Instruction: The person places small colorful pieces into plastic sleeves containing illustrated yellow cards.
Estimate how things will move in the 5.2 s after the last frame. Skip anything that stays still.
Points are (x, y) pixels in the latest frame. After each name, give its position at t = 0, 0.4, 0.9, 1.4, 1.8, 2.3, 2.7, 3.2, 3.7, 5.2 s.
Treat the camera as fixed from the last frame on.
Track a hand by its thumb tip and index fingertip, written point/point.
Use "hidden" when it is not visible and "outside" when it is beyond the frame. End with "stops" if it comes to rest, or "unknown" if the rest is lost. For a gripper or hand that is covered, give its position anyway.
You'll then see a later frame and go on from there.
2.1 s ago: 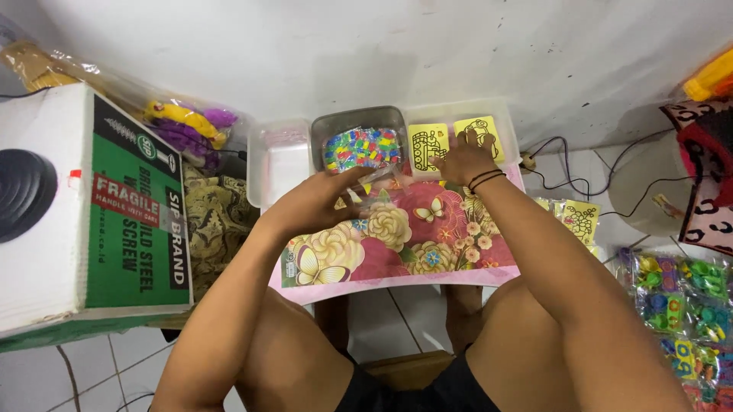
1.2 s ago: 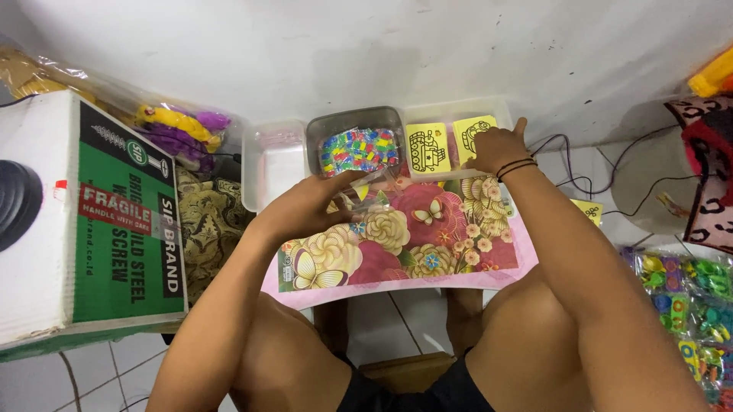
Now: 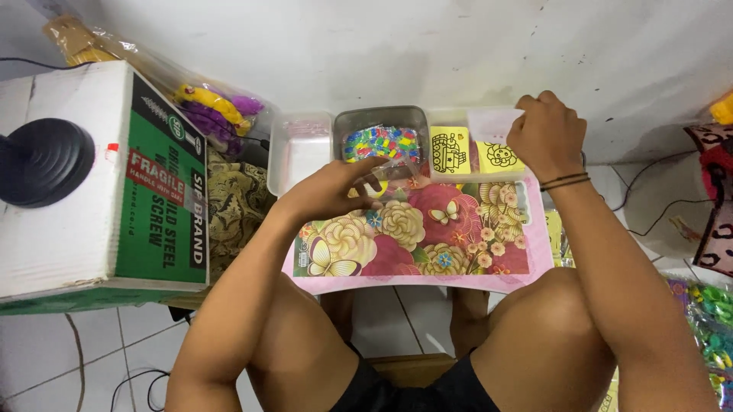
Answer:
yellow card with car drawing: (497, 126) (454, 135) (438, 142) (414, 163) (413, 172) (419, 192) (419, 197) (410, 180) (404, 161) (400, 184)
clear plastic sleeve: (392, 181) (392, 183) (392, 184) (386, 191) (390, 191) (400, 192) (401, 193) (403, 187) (402, 175) (407, 179)
left hand: (372, 204)/(385, 164) (377, 204)/(383, 160) (376, 194)/(384, 156) (370, 177)/(384, 176) (371, 185)/(387, 179) (377, 198)/(384, 208) (355, 160)/(390, 192) (380, 199)/(380, 186) (377, 182)/(373, 168) (384, 191)/(385, 175)
right hand: (530, 121)/(521, 116) (497, 118)/(481, 113) (482, 120)/(464, 113) (450, 137)/(428, 123) (434, 149)/(425, 122) (430, 191)/(413, 184) (431, 188)/(424, 187) (426, 190)/(420, 192) (426, 160)/(429, 124) (431, 157)/(424, 149)

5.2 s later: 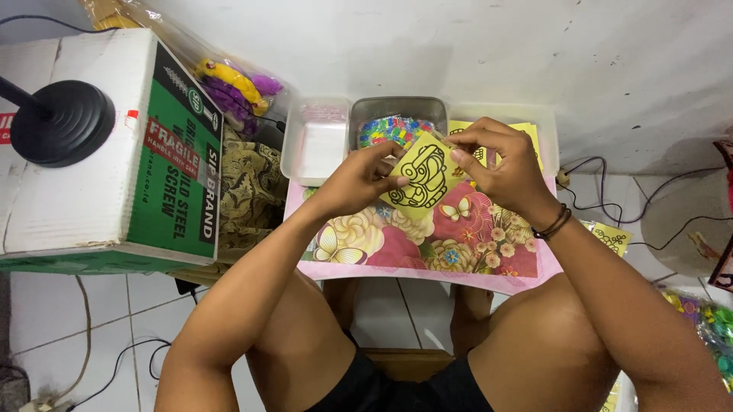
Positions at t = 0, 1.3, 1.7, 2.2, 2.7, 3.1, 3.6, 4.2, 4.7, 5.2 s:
yellow card with car drawing: (419, 175) (419, 176) (419, 177) (423, 170) (419, 173) (428, 141) (405, 143) (400, 143) (389, 135) (336, 122)
clear plastic sleeve: (426, 171) (429, 168) (430, 169) (433, 163) (429, 167) (442, 140) (428, 141) (422, 142) (414, 136) (360, 117)
left hand: (401, 181)/(404, 165) (403, 195)/(410, 165) (396, 196)/(407, 170) (399, 189)/(408, 165) (397, 189)/(406, 166) (395, 147)/(402, 134) (384, 139)/(391, 119) (376, 137)/(385, 117) (362, 127)/(369, 108) (314, 122)/(315, 101)
right hand: (454, 150)/(447, 140) (450, 159)/(451, 152) (453, 161)/(450, 151) (456, 153)/(458, 144) (449, 157)/(456, 150) (466, 133)/(476, 130) (475, 123)/(478, 126) (487, 110)/(475, 125) (489, 109)/(483, 114) (445, 141)/(434, 108)

